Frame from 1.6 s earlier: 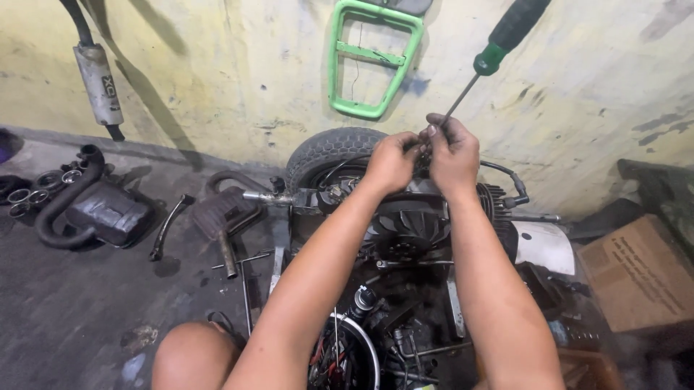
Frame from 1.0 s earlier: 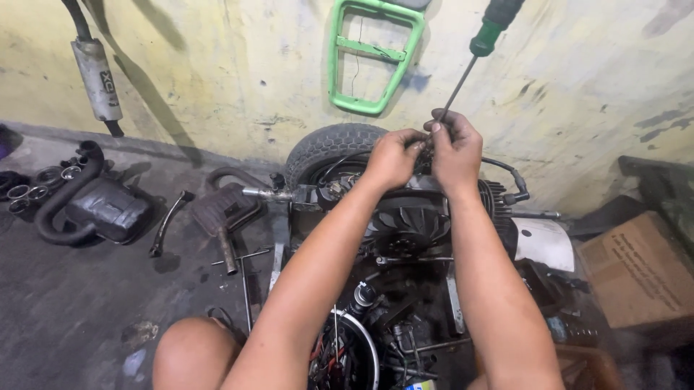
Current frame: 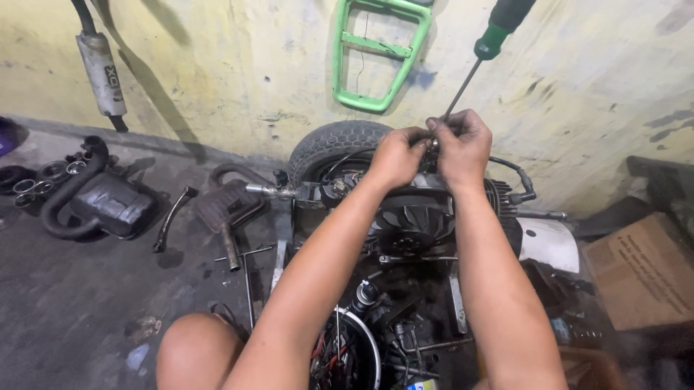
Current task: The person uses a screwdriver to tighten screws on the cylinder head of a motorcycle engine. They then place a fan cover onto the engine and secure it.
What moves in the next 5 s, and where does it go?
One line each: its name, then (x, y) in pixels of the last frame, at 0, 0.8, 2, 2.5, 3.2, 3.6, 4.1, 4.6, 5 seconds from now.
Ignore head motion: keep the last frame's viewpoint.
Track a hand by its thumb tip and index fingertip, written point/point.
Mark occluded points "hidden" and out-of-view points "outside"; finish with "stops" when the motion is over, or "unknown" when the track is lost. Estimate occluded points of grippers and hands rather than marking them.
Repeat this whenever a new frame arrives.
green and black handled screwdriver: (487, 47) (480, 49) (479, 47) (477, 48) (479, 44) (473, 41) (469, 37) (476, 45) (489, 50)
right hand: (434, 122)/(442, 122) (435, 124)/(437, 123) (439, 120)/(437, 114) (435, 121)/(436, 117) (431, 120)/(433, 117) (433, 120)/(430, 119) (434, 121)/(428, 111) stops

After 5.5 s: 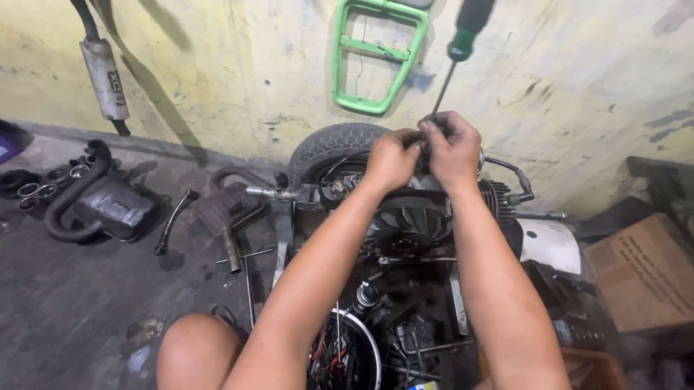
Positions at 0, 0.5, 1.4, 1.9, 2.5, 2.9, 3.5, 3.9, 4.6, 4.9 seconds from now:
green and black handled screwdriver: (460, 48) (444, 40) (459, 41) (470, 46) (475, 54) (469, 47) (467, 49) (463, 47) (458, 47) (476, 47)

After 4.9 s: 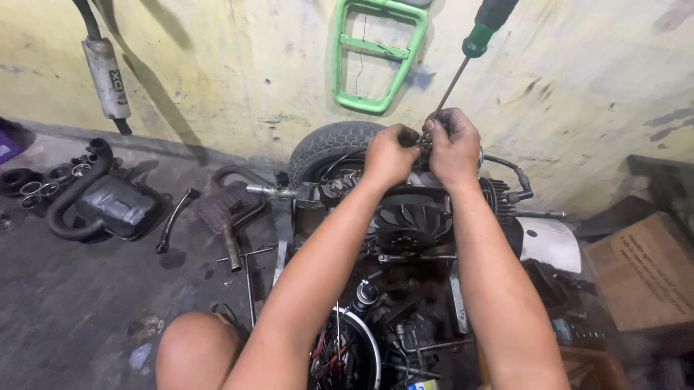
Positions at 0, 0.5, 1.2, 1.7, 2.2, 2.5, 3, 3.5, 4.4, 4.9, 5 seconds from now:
green and black handled screwdriver: (475, 44) (469, 46) (464, 43) (461, 42) (489, 45) (471, 46) (471, 48) (472, 47) (487, 45) (499, 46) (496, 46)

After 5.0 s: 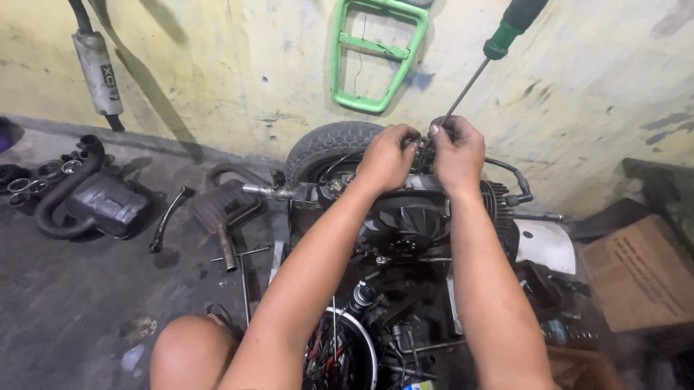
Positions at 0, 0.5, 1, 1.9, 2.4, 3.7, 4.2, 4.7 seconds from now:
green and black handled screwdriver: (498, 46) (473, 42) (484, 22) (481, 33) (475, 32) (473, 31) (459, 29) (444, 30)
left hand: (412, 147)/(415, 138) (434, 60)/(413, 46) outside/(506, 1) outside/(509, 11) outside/(502, 3) outside outside/(485, 7) outside
right hand: (437, 129)/(435, 126) (426, 133)/(427, 128) (425, 134)/(422, 121) (429, 142)/(424, 142) (428, 141)/(422, 136) (427, 134)/(422, 131) (426, 141)/(419, 131) (421, 139)/(420, 131)

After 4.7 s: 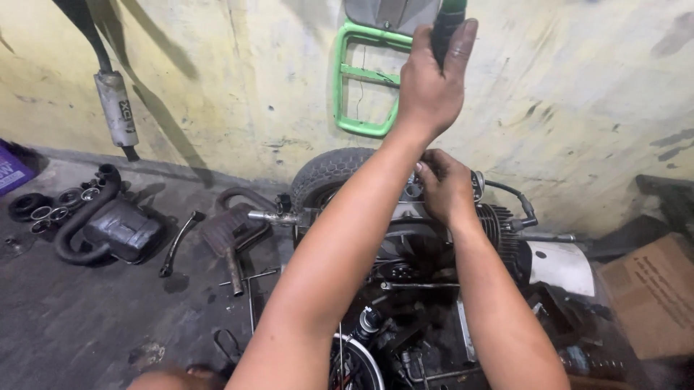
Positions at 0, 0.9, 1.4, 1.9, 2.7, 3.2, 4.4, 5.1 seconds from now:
green and black handled screwdriver: (439, 69) (451, 73) (448, 74) (451, 78) (453, 77) (461, 89) (401, 165) (407, 168)
left hand: (468, 37)/(456, 42) (484, 43)/(471, 46) (478, 43)/(474, 43) (487, 50)/(474, 52) (487, 50)/(472, 53) (500, 74)/(482, 70) (412, 174)/(395, 138) (416, 177)/(406, 146)
right hand: (422, 170)/(421, 162) (424, 169)/(420, 158) (423, 167)/(421, 168) (428, 168)/(423, 155) (425, 170)/(421, 159) (429, 170)/(421, 161) (421, 176)/(431, 180) (424, 181)/(423, 175)

